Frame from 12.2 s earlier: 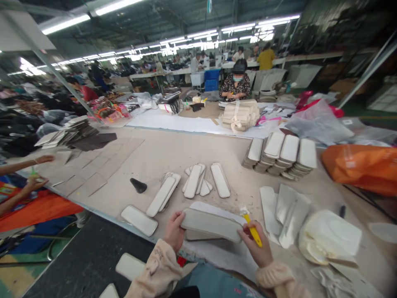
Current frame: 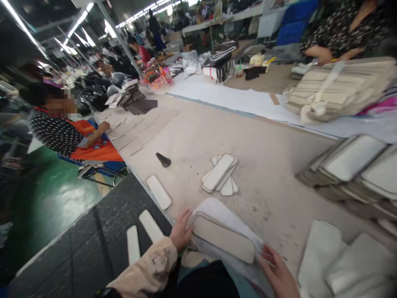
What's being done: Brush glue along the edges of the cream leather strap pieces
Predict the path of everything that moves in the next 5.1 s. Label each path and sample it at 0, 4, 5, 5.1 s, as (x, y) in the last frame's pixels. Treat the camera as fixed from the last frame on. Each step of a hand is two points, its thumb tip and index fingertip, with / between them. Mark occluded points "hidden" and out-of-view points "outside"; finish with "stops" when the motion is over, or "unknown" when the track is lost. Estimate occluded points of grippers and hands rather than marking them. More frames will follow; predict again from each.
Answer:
small stack of cream strap pieces: (220, 174) (276, 194) (278, 198) (270, 201)
left hand: (195, 228)/(196, 214) (263, 197)/(262, 186) (262, 204)/(266, 194) (276, 205)/(275, 192)
right hand: (265, 262)/(267, 251) outside unknown

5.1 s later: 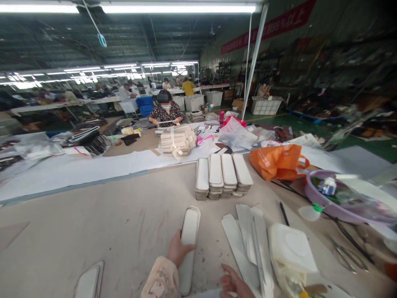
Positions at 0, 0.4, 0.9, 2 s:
small stack of cream strap pieces: (188, 248) (200, 205) (203, 174) (202, 173)
left hand: (193, 246)/(187, 233) (205, 201)/(199, 194) (203, 171)/(202, 172) (196, 189)/(192, 182)
right hand: (221, 294)/(219, 267) (199, 226)/(200, 222) (199, 183)/(203, 185) (204, 192)/(206, 184)

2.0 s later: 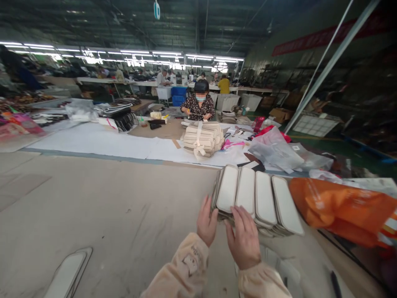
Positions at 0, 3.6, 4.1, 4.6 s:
small stack of cream strap pieces: (68, 276) (197, 234) (241, 188) hidden
left hand: (215, 211)/(212, 198) (204, 210)/(202, 195) unknown
right hand: (228, 221)/(232, 211) (216, 267)/(213, 264) (236, 188)/(241, 184) (226, 205)/(227, 191)

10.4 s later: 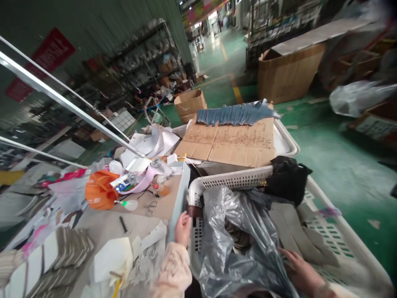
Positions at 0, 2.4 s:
long brown fabric strip: (195, 212) outside

